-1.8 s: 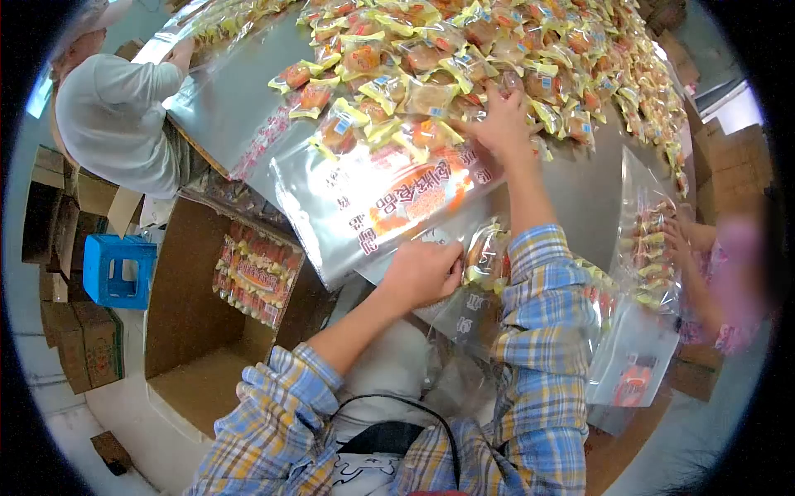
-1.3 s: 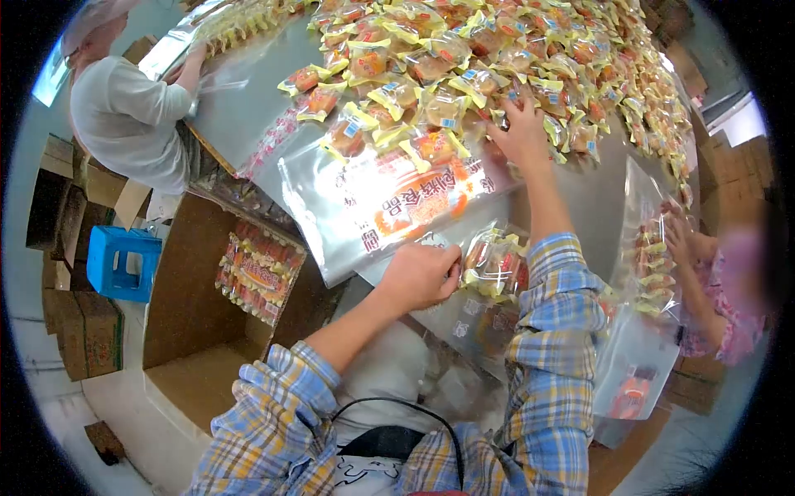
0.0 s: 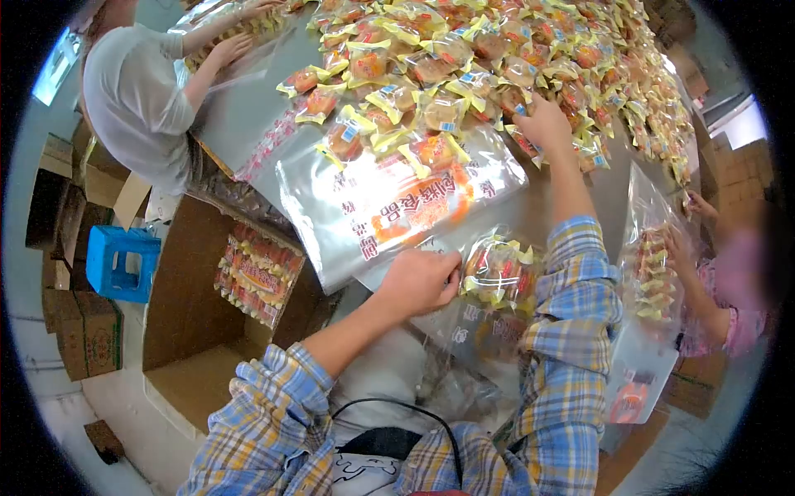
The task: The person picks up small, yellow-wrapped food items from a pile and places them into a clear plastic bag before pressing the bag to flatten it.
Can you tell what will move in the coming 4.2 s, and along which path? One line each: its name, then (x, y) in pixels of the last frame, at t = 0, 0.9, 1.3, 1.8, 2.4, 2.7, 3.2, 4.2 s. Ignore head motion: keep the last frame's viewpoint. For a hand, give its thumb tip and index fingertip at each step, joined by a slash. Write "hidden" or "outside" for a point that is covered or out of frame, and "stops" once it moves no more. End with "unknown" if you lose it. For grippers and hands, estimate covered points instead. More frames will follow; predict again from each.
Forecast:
clear plastic bag with rows of snacks: (509, 304) (524, 328) (528, 379) (529, 396) (531, 409) (527, 390) (528, 368) (524, 372)
first handful of yellow-wrapped cakes: (532, 124) (627, 240) (543, 478) (452, 470) (518, 397) (505, 372) (510, 340) (523, 364)
left hand: (454, 273)/(452, 268) (455, 276)/(453, 268) (443, 419)/(464, 406) (451, 407)/(458, 398) (441, 418)/(456, 413) (433, 413)/(451, 411) (440, 416)/(453, 417) (431, 410)/(435, 408)
right hand: (516, 118)/(533, 95) (613, 255)/(619, 239) outside/(572, 432) (430, 489)/(431, 470) (496, 397)/(522, 376) (466, 382)/(480, 350) (467, 330)/(483, 304) (453, 368)/(482, 342)

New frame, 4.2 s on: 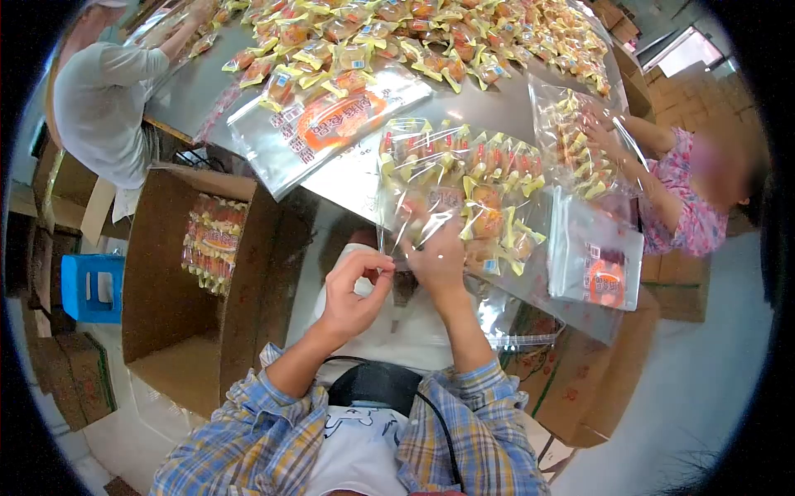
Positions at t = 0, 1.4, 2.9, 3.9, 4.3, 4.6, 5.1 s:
clear plastic bag with rows of snacks: (457, 202) (460, 206) (441, 200) stops
first handful of yellow-wrapped cakes: (466, 223) (463, 224) (437, 207) stops
left hand: (387, 273)/(388, 265) (365, 249)/(364, 239) (372, 161)/(368, 160) stops
right hand: (402, 244)/(420, 210) (401, 231)/(420, 206) (403, 223)/(428, 192) (435, 244)/(457, 210) (454, 240)/(461, 227) (440, 224)/(452, 209) (453, 225)/(462, 204)

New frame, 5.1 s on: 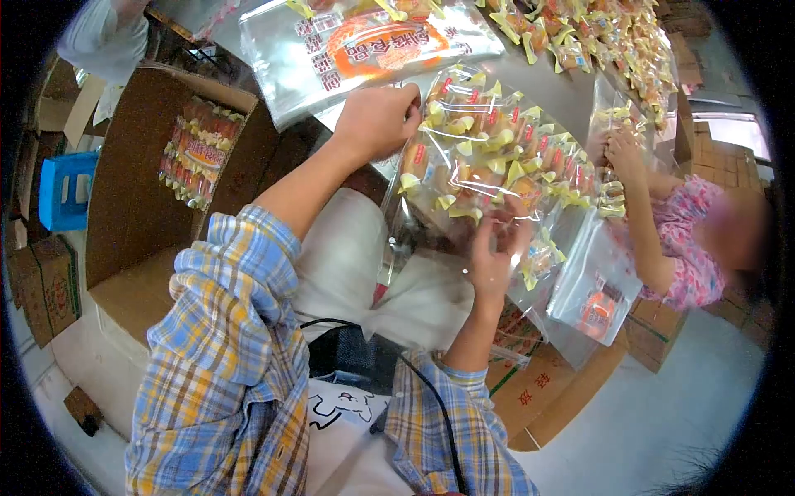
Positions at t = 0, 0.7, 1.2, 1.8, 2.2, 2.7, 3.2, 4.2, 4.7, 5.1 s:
first handful of yellow-wrapped cakes: (477, 184) (474, 193) (468, 197) (470, 198) (464, 188) (474, 176) (481, 177) (496, 190) (484, 180) (484, 177)
right hand: (485, 217)/(504, 198) (489, 199)/(503, 185) (496, 217)/(516, 205) (459, 228)/(497, 199) (452, 217)/(481, 189) (462, 206)/(509, 180) (480, 210)/(503, 184) (517, 261)/(532, 234) (504, 229)/(528, 214) (487, 212)/(512, 189)

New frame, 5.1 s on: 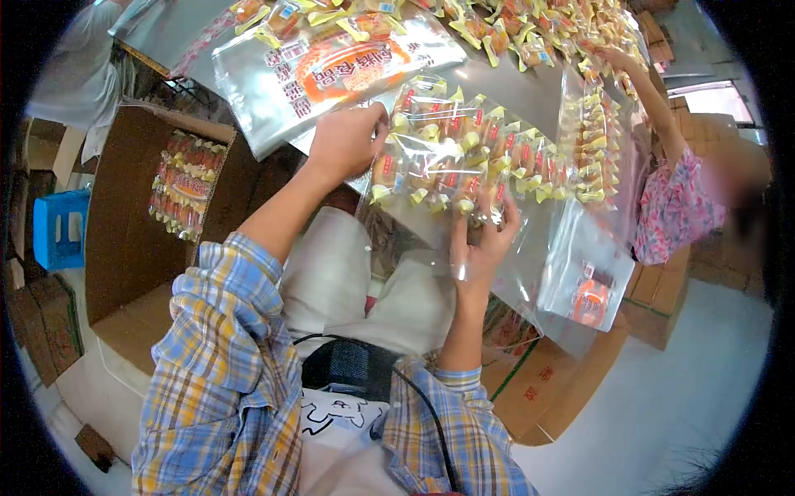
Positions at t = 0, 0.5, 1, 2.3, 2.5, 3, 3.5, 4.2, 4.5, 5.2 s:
second handful of yellow-wrapped cakes: hidden hidden hidden outside outside outside (594, 244) (469, 405) (453, 403) (472, 324)
left hand: (381, 135)/(378, 119) (378, 133)/(378, 121) (382, 128)/(381, 121) (385, 139)/(376, 125) (388, 138)/(381, 120) (383, 128)/(380, 124) (371, 116)/(373, 113) (436, 379)/(451, 351) (406, 381)/(424, 364) (456, 362)/(460, 304)
right hand: (463, 216)/(484, 190) (461, 226)/(508, 202) (415, 326)/(419, 322) (301, 14)/outside (295, 24)/outside outside (592, 268)/(618, 236) (469, 452)/(509, 398) (510, 429)/(488, 389) (524, 320)/(501, 285)

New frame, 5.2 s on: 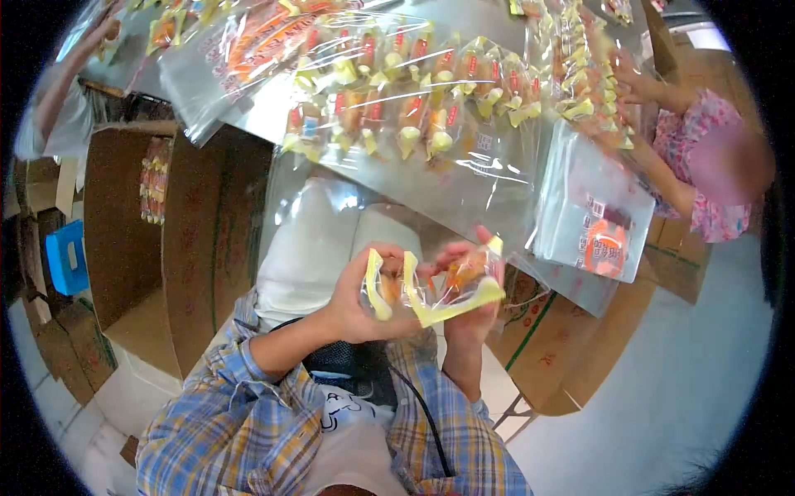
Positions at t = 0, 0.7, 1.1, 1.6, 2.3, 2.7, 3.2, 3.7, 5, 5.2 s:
second handful of yellow-wrapped cakes: (429, 280) (393, 282) (409, 296) (403, 286) (416, 290) (408, 281) (406, 283) (412, 289) (443, 219) (468, 203)
left hand: (413, 328)/(408, 255) (378, 289)/(398, 244) (386, 310)/(401, 254) (402, 316)/(394, 241) (398, 349)/(419, 242) (383, 338)/(417, 254) (384, 304)/(413, 253) (387, 323)/(433, 250) (367, 215)/(349, 159) (362, 200)/(317, 146)
right hand: (492, 271)/(472, 229) (400, 329)/(449, 257) (473, 331)/(478, 279) (390, 321)/(464, 260) (401, 336)/(456, 277) (382, 315)/(468, 275) (382, 344)/(453, 276) (367, 311)/(425, 292) (401, 231)/(449, 197) (427, 209)/(478, 180)

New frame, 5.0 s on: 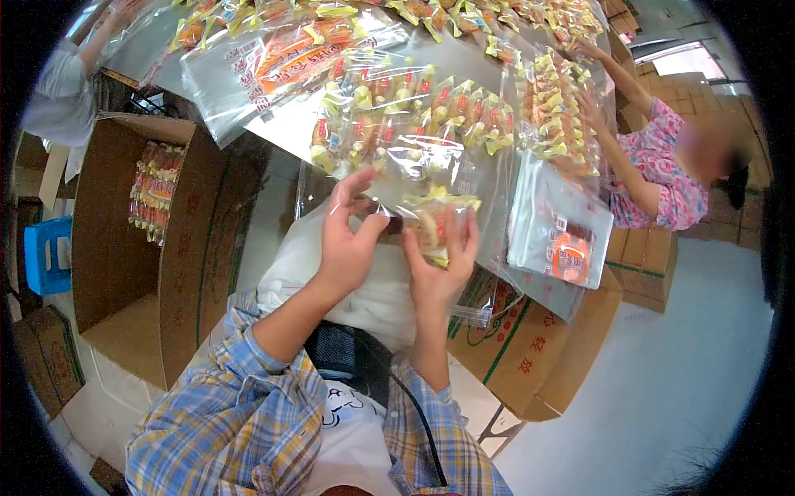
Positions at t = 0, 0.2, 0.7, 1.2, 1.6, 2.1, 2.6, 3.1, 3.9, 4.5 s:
second handful of yellow-wrapped cakes: (440, 223) (459, 210) (465, 203) (477, 191) (473, 173) (479, 163) (474, 175) (481, 180) (474, 174) (479, 171)
left hand: (383, 216)/(368, 170) (374, 206)/(342, 157) (374, 200)/(358, 147) (434, 164)/(446, 145) (431, 171)/(442, 145) (424, 172)/(436, 140) (466, 198)/(498, 183) (483, 206)/(502, 189) (492, 192)/(494, 176) (413, 169)/(424, 148)
right hand: (404, 234)/(445, 205) (425, 216)/(467, 193) (436, 205)/(483, 188) (452, 192)/(488, 181) (443, 172)/(477, 159) (451, 167)/(482, 142) (477, 262)/(511, 255) (489, 239)/(497, 237) (485, 253)/(491, 254) (386, 249)/(403, 211)

